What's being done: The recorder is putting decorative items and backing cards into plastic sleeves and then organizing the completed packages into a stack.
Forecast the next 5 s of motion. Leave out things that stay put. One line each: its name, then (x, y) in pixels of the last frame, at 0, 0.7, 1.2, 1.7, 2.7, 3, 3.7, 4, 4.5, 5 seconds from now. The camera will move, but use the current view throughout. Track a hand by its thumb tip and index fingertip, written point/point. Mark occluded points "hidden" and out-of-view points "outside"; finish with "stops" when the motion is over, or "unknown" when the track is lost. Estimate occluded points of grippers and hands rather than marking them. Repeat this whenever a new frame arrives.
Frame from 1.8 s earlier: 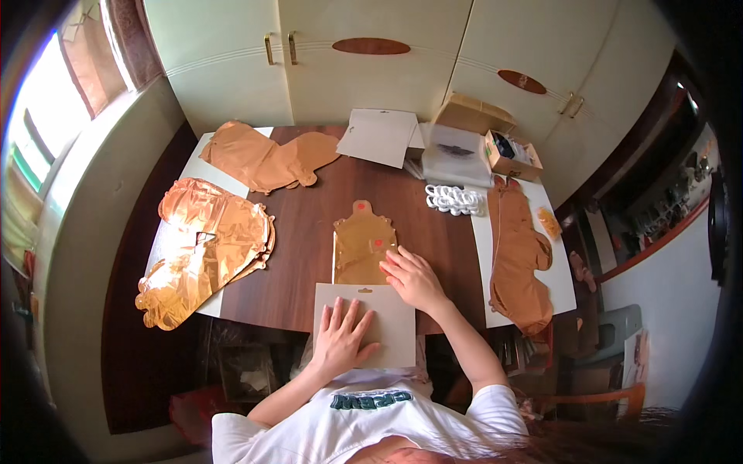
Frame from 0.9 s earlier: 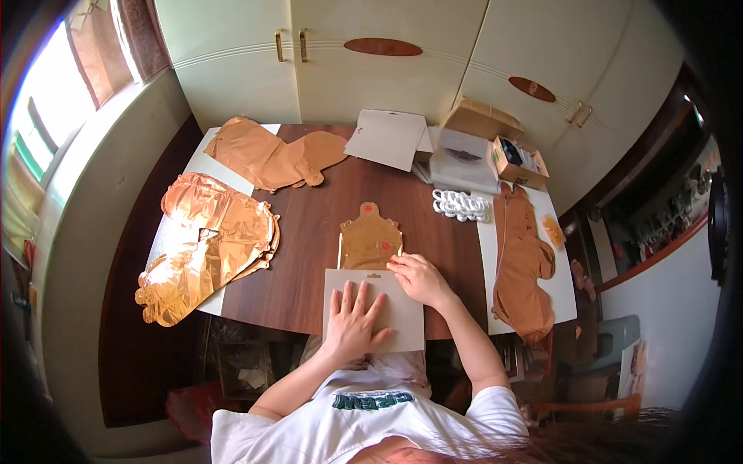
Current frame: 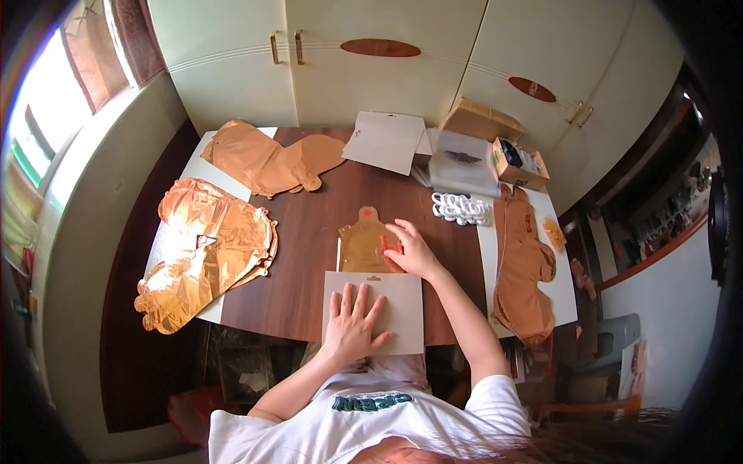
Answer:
gold foil balloon: (367, 245) (368, 243) (371, 245) (371, 301) (368, 316) (367, 315) (377, 315) (377, 312) (368, 313) (367, 312)
right hand: (386, 252)/(389, 226) (385, 263)/(393, 253) (387, 266)/(390, 253) (395, 291)/(387, 284) (393, 305)/(389, 303) (395, 306)/(394, 306) (400, 310)/(395, 308) (398, 315)/(385, 297) (379, 316)/(379, 295) (378, 318)/(387, 291)

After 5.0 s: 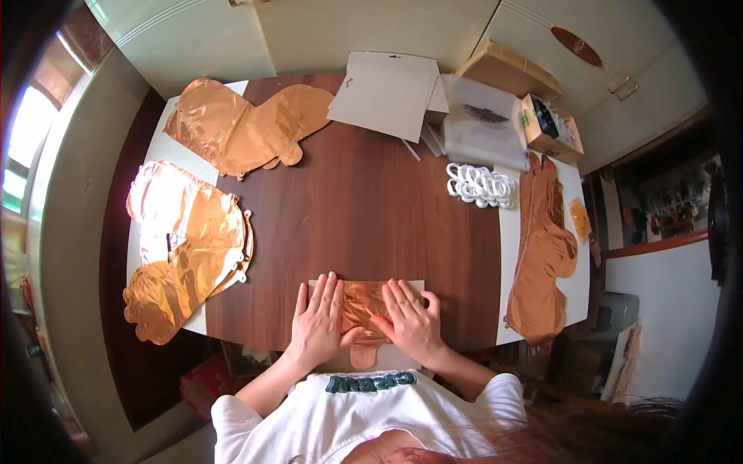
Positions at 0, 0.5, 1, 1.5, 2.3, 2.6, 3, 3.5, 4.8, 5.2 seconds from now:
gold foil balloon: (363, 313) (359, 309) (364, 319) (363, 320) (362, 313) (360, 314) (361, 311) (368, 307) (374, 304) (376, 304)
left hand: (362, 328)/(338, 281) (345, 310)/(321, 273) (378, 304)/(388, 268) (374, 299)/(394, 274) (375, 300)/(398, 282) (377, 298)/(398, 280) (375, 294)/(396, 278) (376, 296)/(397, 278) (380, 316)/(398, 282) (378, 317)/(391, 273)
right hand: (377, 317)/(388, 288) (377, 308)/(389, 282) (380, 306)/(389, 281) (369, 340)/(377, 312) (369, 330)/(374, 321) (372, 326)/(376, 324) (370, 321)/(374, 320) (371, 342)/(374, 333) (399, 290)/(397, 273) (397, 295)/(399, 270)

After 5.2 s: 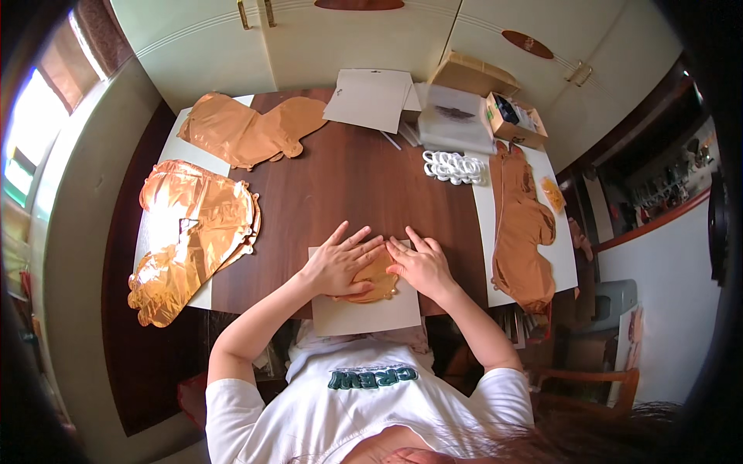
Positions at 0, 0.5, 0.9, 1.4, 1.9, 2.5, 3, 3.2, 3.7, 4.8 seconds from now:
gold foil balloon: (370, 275) (363, 272) (357, 274) (359, 281) (358, 289) (353, 293) (353, 287) (353, 286) (354, 287) (334, 301)
gray backing card: (365, 290) (365, 290) (356, 294) (354, 297) (267, 300) (318, 189) stops
left hand: (373, 286)/(383, 244) (350, 293)/(340, 245) (358, 341)/(365, 309) (353, 332)/(368, 309) (239, 320)/(253, 303) (335, 281)/(328, 246) (363, 305)/(331, 267) unknown
right hand: (390, 268)/(389, 243) (389, 283)/(390, 243) (385, 295)/(392, 256) (353, 276)/(332, 259) (354, 280)/(333, 258) (348, 286)/(335, 254) (356, 268)/(341, 243) (371, 280)/(342, 250) (389, 282)/(335, 245) (357, 277)/(328, 226)

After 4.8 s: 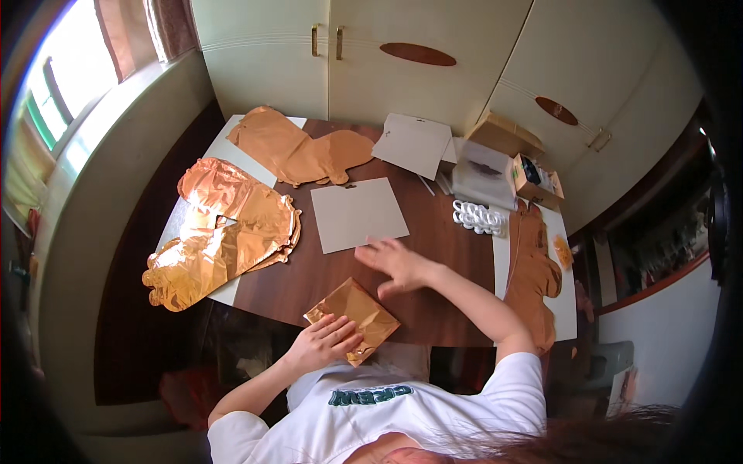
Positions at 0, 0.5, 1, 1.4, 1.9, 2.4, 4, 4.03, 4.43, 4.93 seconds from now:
gold foil balloon: (354, 320) (327, 289) (362, 295) (371, 300) (369, 300) (376, 299) (342, 331) stops
gray backing card: (358, 215) (387, 251) (379, 292) (383, 294) (381, 294) (381, 291) (352, 323) stops
left hand: (344, 346)/(361, 333) (302, 289)/(310, 279) (338, 283)/(347, 281) (352, 284)/(360, 282) (345, 287)/(351, 276) (373, 333)/(368, 276) (328, 347)/(333, 343) stops
right hand: (379, 302)/(360, 252) (387, 285)/(388, 260) (402, 323)/(401, 315) (400, 308)/(397, 269) (398, 313)/(392, 269) (402, 321)/(394, 271) (447, 201)/(445, 190) (456, 194)/(456, 182) (472, 186)/(476, 177) (478, 180)/(479, 180)

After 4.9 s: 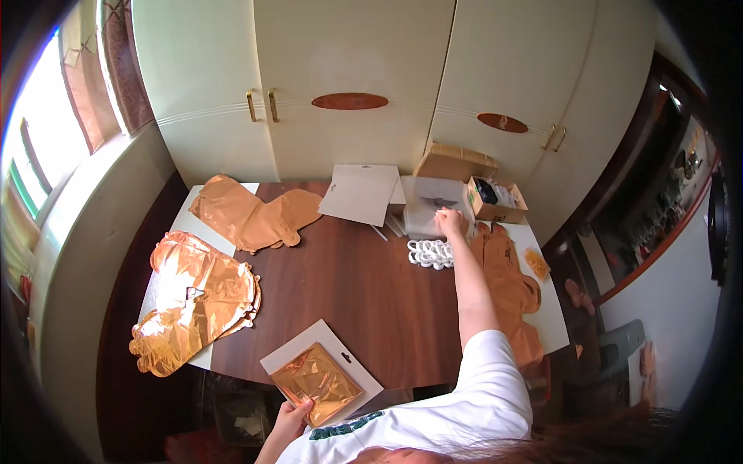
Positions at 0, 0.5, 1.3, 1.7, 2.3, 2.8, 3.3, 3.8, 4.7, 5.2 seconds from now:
gold foil balloon: (317, 383) (319, 385) (341, 386) (342, 388) (338, 377) (336, 379) (343, 383) (342, 384) (331, 375) (337, 374)
gray backing card: (322, 375) (324, 376) (347, 380) (348, 381) (343, 370) (342, 372) (348, 378) (347, 378) (335, 366) (340, 367)
clear plastic sleeve: (438, 211) (418, 241) (389, 298) (387, 303) (377, 296) (377, 297) (381, 289) (379, 297) (378, 314) (376, 325)
left hand: (309, 401)/(313, 398) (311, 403)/(316, 398) (328, 402)/(335, 398) (332, 403)/(338, 399) (329, 392)/(334, 387) (328, 395)/(333, 392) (332, 399)/(338, 397) (331, 400)/(337, 398) (328, 394)/(332, 395) (337, 392)/(341, 392)
right hand: (438, 213)/(440, 213) (417, 235)/(419, 236) (387, 326)/(386, 315) (382, 333)/(383, 320) (379, 332)/(383, 328) (372, 325)/(372, 314) (375, 315)/(377, 303) (376, 321)/(379, 319) (372, 342)/(371, 338) (364, 353)/(365, 353)

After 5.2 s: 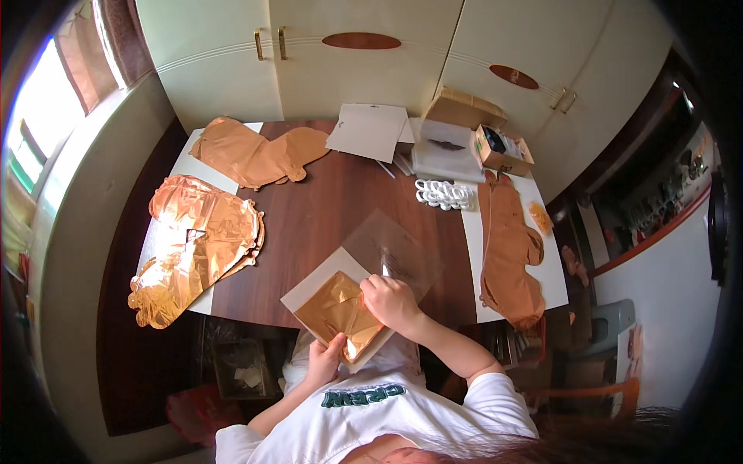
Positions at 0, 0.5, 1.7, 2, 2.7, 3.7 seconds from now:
gold foil balloon: (340, 316) (337, 314) (349, 318) (352, 312) stops
clear plastic sleeve: (381, 262) (364, 274) (359, 285) (358, 288) (354, 293) (354, 293)
left hand: (339, 334)/(344, 334) (340, 335)/(344, 332) (325, 339)/(334, 339) (330, 336)/(337, 339) (335, 341)/(344, 343) (329, 336)/(343, 340)
right hand: (369, 292)/(370, 291) (356, 306)/(356, 304) (352, 313)/(353, 312) (348, 318)/(349, 317) (348, 324)/(350, 324) (352, 342)/(345, 321)

